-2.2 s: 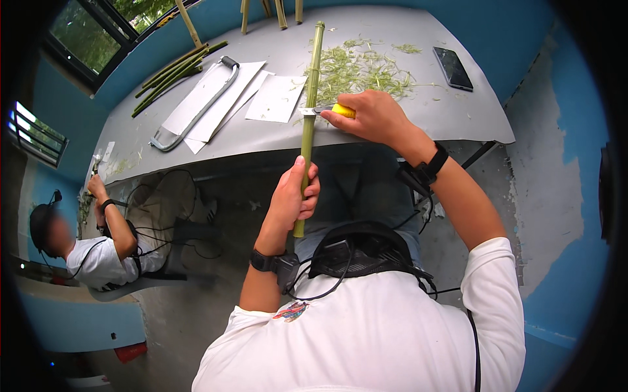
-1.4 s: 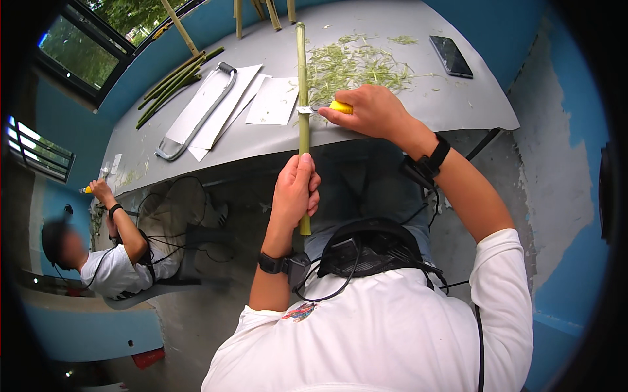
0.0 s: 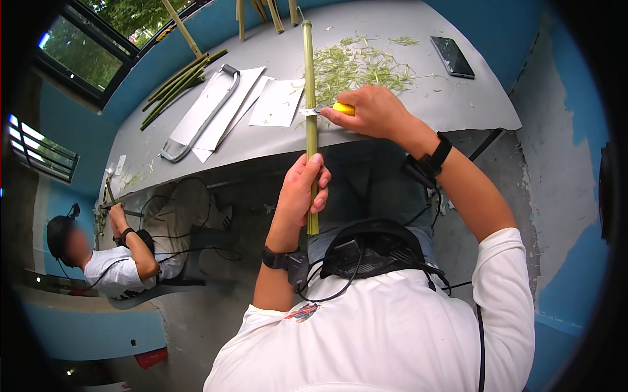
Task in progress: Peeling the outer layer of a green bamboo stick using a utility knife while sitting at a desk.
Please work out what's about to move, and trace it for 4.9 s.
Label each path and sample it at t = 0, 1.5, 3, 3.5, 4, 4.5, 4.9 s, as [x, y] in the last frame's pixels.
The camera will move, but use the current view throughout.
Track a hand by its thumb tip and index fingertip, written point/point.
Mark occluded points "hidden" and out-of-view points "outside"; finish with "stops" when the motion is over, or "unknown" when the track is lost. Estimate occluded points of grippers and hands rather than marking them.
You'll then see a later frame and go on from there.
yellow utility knife: [341, 108] [341, 106] [339, 107] [338, 107] [337, 107] [343, 88] [337, 107]
right hand: [324, 116]/[355, 116] [324, 113]/[356, 118] [322, 113]/[353, 115] [323, 114]/[354, 115] [321, 112]/[353, 114] [326, 100]/[355, 103] [321, 110]/[354, 112]

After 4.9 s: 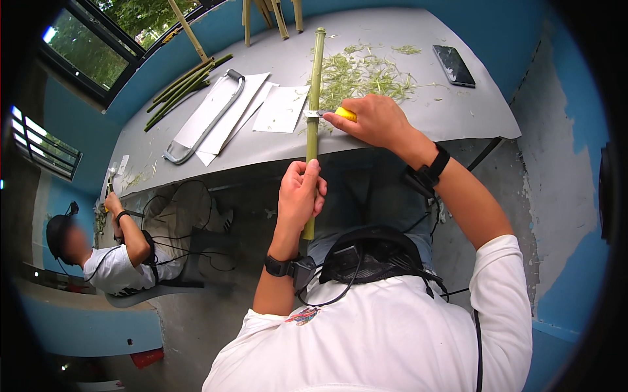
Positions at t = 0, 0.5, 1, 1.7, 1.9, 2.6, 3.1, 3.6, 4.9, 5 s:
green bamboo stick: [312, 132] [310, 132] [309, 137] [309, 132] [309, 132] [309, 136] [305, 135] [300, 139] [294, 145] [293, 145]
left hand: [313, 160]/[317, 172] [309, 160]/[315, 172] [310, 164]/[314, 176] [312, 160]/[318, 177] [313, 161]/[318, 179] [310, 164]/[319, 181] [299, 159]/[314, 173] [296, 165]/[311, 180] unknown
right hand: [328, 116]/[359, 119] [327, 123]/[359, 124] [328, 109]/[358, 114] [326, 120]/[357, 124] [324, 120]/[356, 122] [328, 114]/[359, 118] [320, 124]/[352, 124] [319, 113]/[349, 115] [324, 131]/[356, 128] [323, 130]/[355, 126]

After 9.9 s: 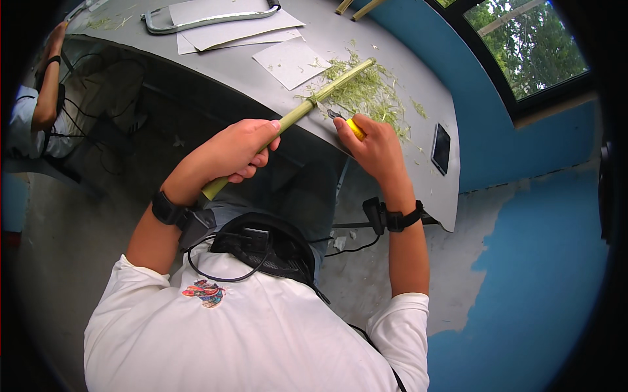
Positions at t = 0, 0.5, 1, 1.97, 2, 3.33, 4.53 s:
green bamboo stick: [299, 112] [300, 111] [300, 109] [302, 108] [302, 108] [308, 114] [314, 109]
left hand: [279, 124]/[270, 150] [278, 126]/[270, 151] [277, 123]/[269, 148] [279, 122]/[271, 147] [279, 122]/[271, 147] [289, 137]/[270, 148] [292, 135]/[275, 150]
right hand: [338, 124]/[363, 140] [339, 120]/[362, 137] [339, 120]/[362, 137] [343, 114]/[363, 132] [345, 111]/[365, 130] [336, 116]/[353, 139] [337, 121]/[356, 140]

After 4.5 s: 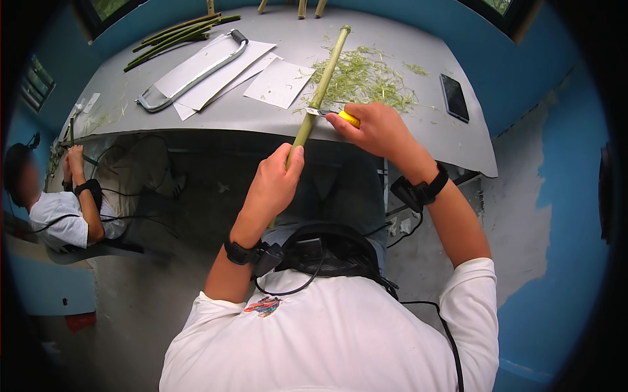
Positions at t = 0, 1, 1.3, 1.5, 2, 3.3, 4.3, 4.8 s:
green bamboo stick: [309, 120] [309, 117] [309, 118] [309, 119] [307, 117] [306, 123] [296, 122] [300, 117]
yellow utility knife: [345, 117] [347, 113] [346, 114] [350, 103] [348, 114] [357, 94] [342, 113] [343, 109]
left hand: [299, 150]/[293, 168] [299, 148]/[294, 171] [299, 147]/[296, 171] [298, 148]/[297, 172] [300, 147]/[289, 164] [299, 153]/[290, 170] [286, 145]/[287, 170] [289, 143]/[289, 168]
right hand: [330, 121]/[359, 129] [332, 115]/[358, 125] [331, 116]/[357, 127] [333, 108]/[358, 118] [335, 114]/[360, 124] [341, 95]/[366, 105] [327, 115]/[355, 123] [327, 110]/[353, 119]

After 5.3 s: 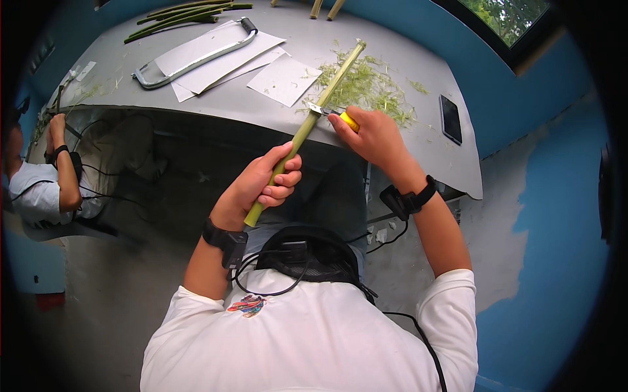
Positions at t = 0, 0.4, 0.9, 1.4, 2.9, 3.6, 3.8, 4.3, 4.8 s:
left hand: [290, 143]/[286, 168] [292, 144]/[288, 169] [306, 152]/[295, 165] [304, 149]/[296, 164] [306, 148]/[296, 166] [304, 144]/[300, 162] stops
right hand: [332, 119]/[355, 129] [339, 108]/[361, 122] [333, 120]/[356, 133] [330, 120]/[355, 129] [333, 117]/[357, 129] [333, 120]/[355, 130] [333, 118]/[356, 129] stops

